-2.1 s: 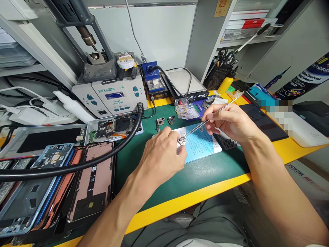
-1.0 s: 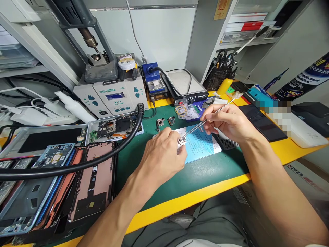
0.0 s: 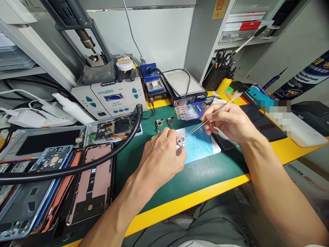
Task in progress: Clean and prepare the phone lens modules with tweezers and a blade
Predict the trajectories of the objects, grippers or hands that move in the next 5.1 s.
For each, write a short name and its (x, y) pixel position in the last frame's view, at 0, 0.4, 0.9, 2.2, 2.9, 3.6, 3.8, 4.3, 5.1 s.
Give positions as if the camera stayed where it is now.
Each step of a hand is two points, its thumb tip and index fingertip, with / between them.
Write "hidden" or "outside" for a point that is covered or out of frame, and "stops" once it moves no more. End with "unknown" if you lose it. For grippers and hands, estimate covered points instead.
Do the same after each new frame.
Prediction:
silver dual-lens camera module: (181, 142) (181, 142) (181, 141) (181, 142) (183, 138) (187, 130) (186, 130) (185, 131) (185, 134)
perforated metal tweezers: (210, 118) (210, 119) (210, 119) (211, 116) (213, 114) (214, 109) (212, 108) (219, 111) (219, 112)
left hand: (180, 147)/(178, 143) (180, 146)/(178, 142) (180, 146)/(178, 142) (179, 146)/(179, 141) (182, 145)/(179, 139) (189, 137)/(183, 129) (188, 137)/(183, 128) (187, 137)/(181, 129) (189, 139)/(184, 131)
right hand: (206, 118)/(206, 121) (209, 121)/(206, 122) (209, 119)/(206, 121) (205, 114)/(204, 115) (209, 110)/(207, 112) (219, 97)/(210, 108) (219, 95)/(211, 105) (224, 101)/(218, 109) (218, 108)/(209, 117)

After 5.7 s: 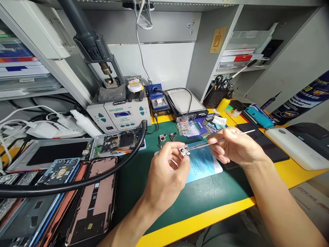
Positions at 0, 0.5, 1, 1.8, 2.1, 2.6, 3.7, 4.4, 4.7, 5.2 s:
right hand: (222, 133)/(210, 142) (216, 135)/(209, 142) (215, 133)/(209, 141) (216, 133)/(209, 138) (215, 133)/(208, 139) (214, 133)/(209, 141) (214, 131)/(209, 139) (215, 140)/(207, 145) (219, 143)/(209, 145) (222, 127)/(208, 133)

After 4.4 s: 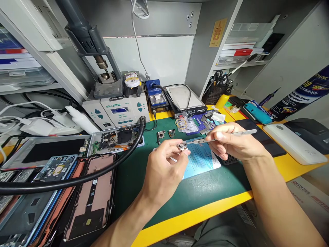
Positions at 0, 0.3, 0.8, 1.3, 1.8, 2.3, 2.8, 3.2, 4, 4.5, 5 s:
perforated metal tweezers: (220, 138) (220, 138) (217, 132) (217, 133) stops
right hand: (214, 135)/(206, 140) (218, 138)/(208, 141) (221, 122)/(207, 129) (226, 116)/(218, 129) (220, 120)/(216, 135) (218, 124)/(214, 139) (212, 127)/(202, 131) (216, 131)/(209, 134) (216, 128)/(210, 136) (215, 124)/(210, 134) (212, 123)/(207, 134)

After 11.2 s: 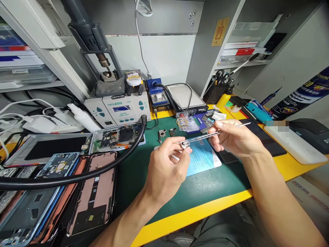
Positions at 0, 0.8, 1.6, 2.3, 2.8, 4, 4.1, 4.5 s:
silver dual-lens camera module: (185, 144) (180, 140) (179, 137) stops
perforated metal tweezers: (218, 133) (213, 128) (207, 122) (204, 125) stops
left hand: (191, 150)/(188, 142) (185, 146)/(182, 138) (184, 143)/(183, 137) (181, 139)/(179, 134) (179, 141)/(177, 134) stops
right hand: (216, 124)/(211, 133) (212, 117)/(207, 126) (209, 114)/(202, 121) (204, 120)/(197, 123) (202, 121)/(194, 122) stops

